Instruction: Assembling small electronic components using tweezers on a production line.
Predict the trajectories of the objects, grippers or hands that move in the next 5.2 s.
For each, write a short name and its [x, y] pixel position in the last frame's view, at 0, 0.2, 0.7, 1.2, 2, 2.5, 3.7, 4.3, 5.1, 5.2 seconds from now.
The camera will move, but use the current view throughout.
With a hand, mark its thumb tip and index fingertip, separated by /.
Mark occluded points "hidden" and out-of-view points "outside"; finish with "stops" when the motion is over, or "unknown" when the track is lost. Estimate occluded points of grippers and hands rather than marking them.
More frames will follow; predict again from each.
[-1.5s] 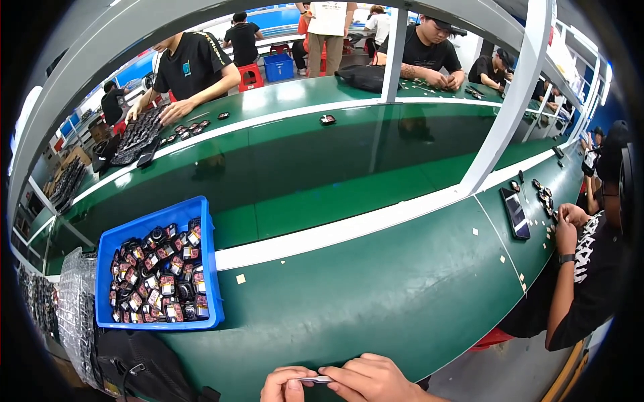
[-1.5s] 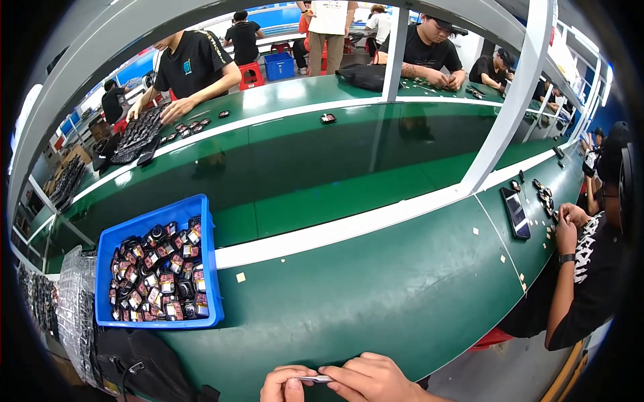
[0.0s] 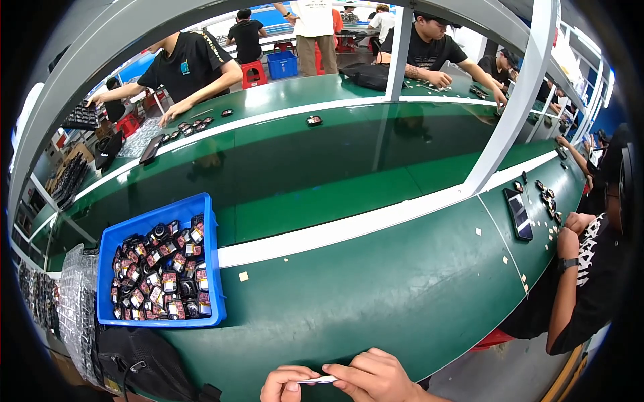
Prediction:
metal tweezers: [320, 380] [320, 379] [321, 379] [325, 380] [485, 281] [380, 346] [381, 365] [344, 371] stops
small black electronic module: hidden hidden [496, 275] [496, 275] [489, 289] [372, 347] [322, 376] stops
left hand: [294, 382]/[304, 375] [294, 383]/[304, 376] [293, 383]/[305, 376] [303, 381]/[311, 376] [304, 384]/[315, 377] [341, 381]/[329, 364] [340, 390]/[312, 359] [333, 399]/[312, 363] [341, 400]/[317, 362] [341, 400]/[317, 362]
right hand: [336, 381]/[333, 368] [338, 380]/[333, 367] [338, 378]/[332, 367] [347, 379]/[336, 366] [480, 289]/[493, 270] [369, 352]/[372, 341] [369, 373]/[363, 356] [358, 375]/[354, 362] [363, 375]/[357, 366] [362, 375]/[358, 366]

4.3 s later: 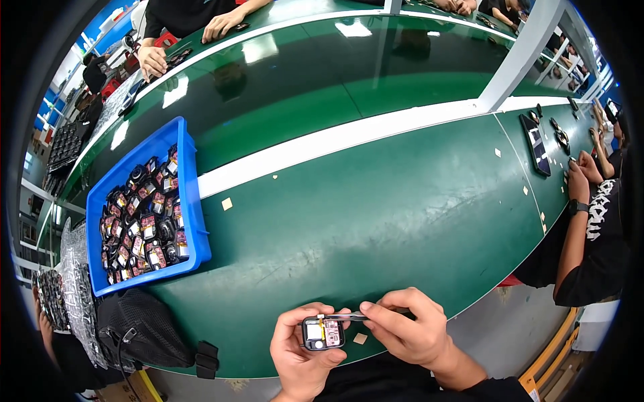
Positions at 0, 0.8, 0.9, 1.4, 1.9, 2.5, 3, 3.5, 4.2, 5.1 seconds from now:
metal tweezers: [352, 317] [356, 318] [356, 320] [355, 317] [357, 316] [358, 319] [366, 311] [357, 314] [364, 318] [355, 338]
small black electronic module: [323, 333] [329, 333] [328, 333] [329, 332] [329, 331] [329, 338] [170, 309] [150, 255] stops
left hand: [339, 357]/[313, 308] [349, 359]/[320, 307] [349, 358]/[320, 307] [349, 358]/[320, 306] [353, 355]/[322, 305] [351, 353]/[320, 315] [192, 322]/[148, 284] [176, 272]/[142, 260] [282, 334]/[269, 318] [354, 340]/[349, 331]
right hand: [368, 320]/[364, 305] [374, 320]/[368, 310] [373, 319]/[369, 310] [373, 319]/[369, 308] [372, 319]/[368, 309] [370, 322]/[367, 313] [369, 315]/[372, 304] [368, 317]/[366, 308] [374, 320]/[372, 310] [364, 339]/[365, 325]

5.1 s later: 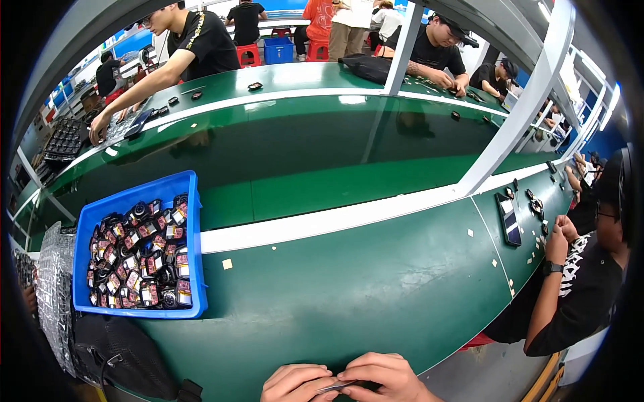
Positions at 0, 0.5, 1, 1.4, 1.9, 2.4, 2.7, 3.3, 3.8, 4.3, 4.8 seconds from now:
metal tweezers: [337, 386] [335, 386] [334, 382] [334, 380] [334, 380] [333, 381] [335, 381] [337, 380] [339, 378] [361, 363] [482, 293]
small black electronic module: hidden hidden hidden hidden hidden hidden hidden hidden [475, 273] [475, 273] [478, 290]
right hand: [344, 387]/[346, 376] [342, 388]/[343, 374] [339, 385]/[342, 371] [341, 385]/[343, 371] [340, 385]/[342, 370] [340, 385]/[343, 371] [339, 385]/[343, 370] [339, 384]/[344, 371] [340, 383]/[344, 371] [363, 361]/[362, 352] [474, 297]/[488, 282]

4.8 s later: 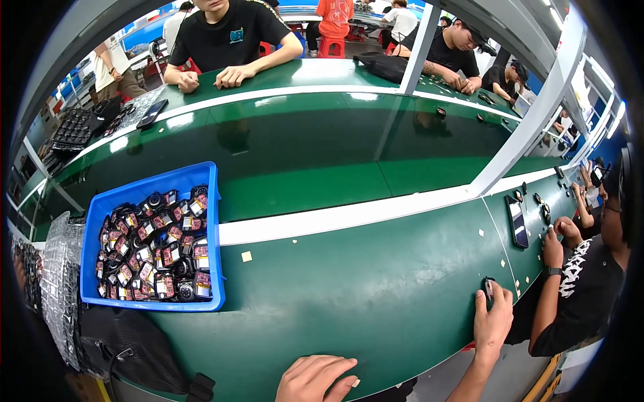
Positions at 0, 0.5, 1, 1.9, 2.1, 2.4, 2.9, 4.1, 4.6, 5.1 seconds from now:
metal tweezers: [490, 292] [401, 379] [376, 372] [346, 365] [346, 366] [347, 367] [347, 365] [346, 362] [358, 364] [357, 363]
small black electronic module: [488, 288] [377, 357] [340, 373] [341, 369] [340, 370] [339, 369] [336, 370] [334, 369] [280, 366] [177, 297]
left hand: [354, 377]/[351, 363] [357, 383]/[340, 358] [344, 397]/[326, 359] [346, 389]/[328, 353] [346, 389]/[325, 352] [345, 388]/[327, 350] [340, 386]/[330, 350] [341, 382]/[326, 347] [294, 383]/[264, 343] [190, 311]/[164, 284]
right hand: [482, 296]/[497, 281] [370, 374]/[386, 343] [344, 398]/[362, 361] [354, 369]/[362, 365] stops

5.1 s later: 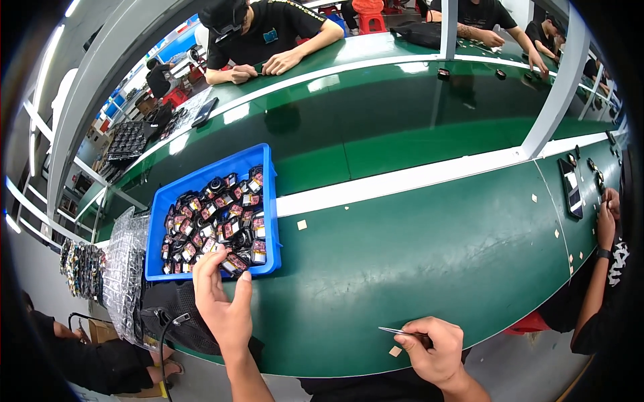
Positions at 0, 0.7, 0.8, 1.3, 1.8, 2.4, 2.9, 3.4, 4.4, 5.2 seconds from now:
metal tweezers: [399, 332] [397, 330] [385, 344] [380, 356] [442, 313] [456, 314] [406, 366] [383, 343] [372, 342] [375, 343]
small black electronic module: hidden hidden hidden [536, 224] [536, 224] [438, 295] [380, 335] [367, 330] stops
left hand: [246, 277]/[223, 253] [375, 353]/[370, 328] [381, 359]/[380, 339] [385, 360]/[380, 346] [380, 361]/[373, 343] [377, 358]/[369, 334] [384, 376]/[371, 329] [360, 370]/[354, 327] [352, 368]/[349, 326] [352, 366]/[351, 325]
right hand: [396, 335]/[408, 331] [396, 337]/[406, 329] [387, 348]/[394, 339] [386, 351]/[389, 345] [446, 318]/[451, 307] [435, 317]/[450, 302] [377, 368]/[398, 350] [381, 358]/[380, 329] [387, 346]/[386, 336] [392, 347]/[389, 336]

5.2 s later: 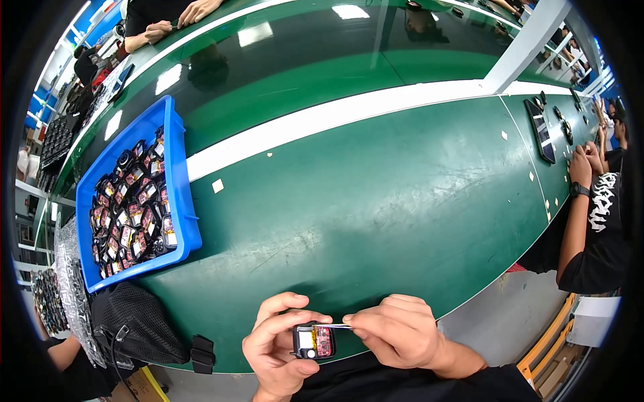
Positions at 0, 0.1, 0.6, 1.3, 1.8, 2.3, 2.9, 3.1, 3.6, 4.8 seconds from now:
metal tweezers: [336, 326] [336, 324] [329, 324] [366, 316] [362, 316] [358, 320] [342, 322] stops
small black electronic module: [313, 341] [313, 339] [310, 341] [270, 357] [144, 307] [145, 289] [310, 351] [308, 349] [304, 349] [300, 348]
left hand: [313, 370]/[301, 309] [311, 368]/[300, 306] [309, 368]/[300, 305] [296, 377]/[275, 314] [160, 343]/[135, 275] [155, 316]/[142, 262] [320, 357]/[306, 303] [315, 361]/[305, 303] [320, 366]/[309, 306] [323, 360]/[312, 305]
right hand: [358, 326]/[353, 317] [358, 325]/[352, 316] [360, 328]/[346, 318] [370, 321]/[370, 311] [368, 319]/[367, 310] [368, 323]/[366, 315] [360, 325]/[353, 315] [360, 325]/[353, 313] [358, 324]/[350, 314] [360, 322]/[356, 314]

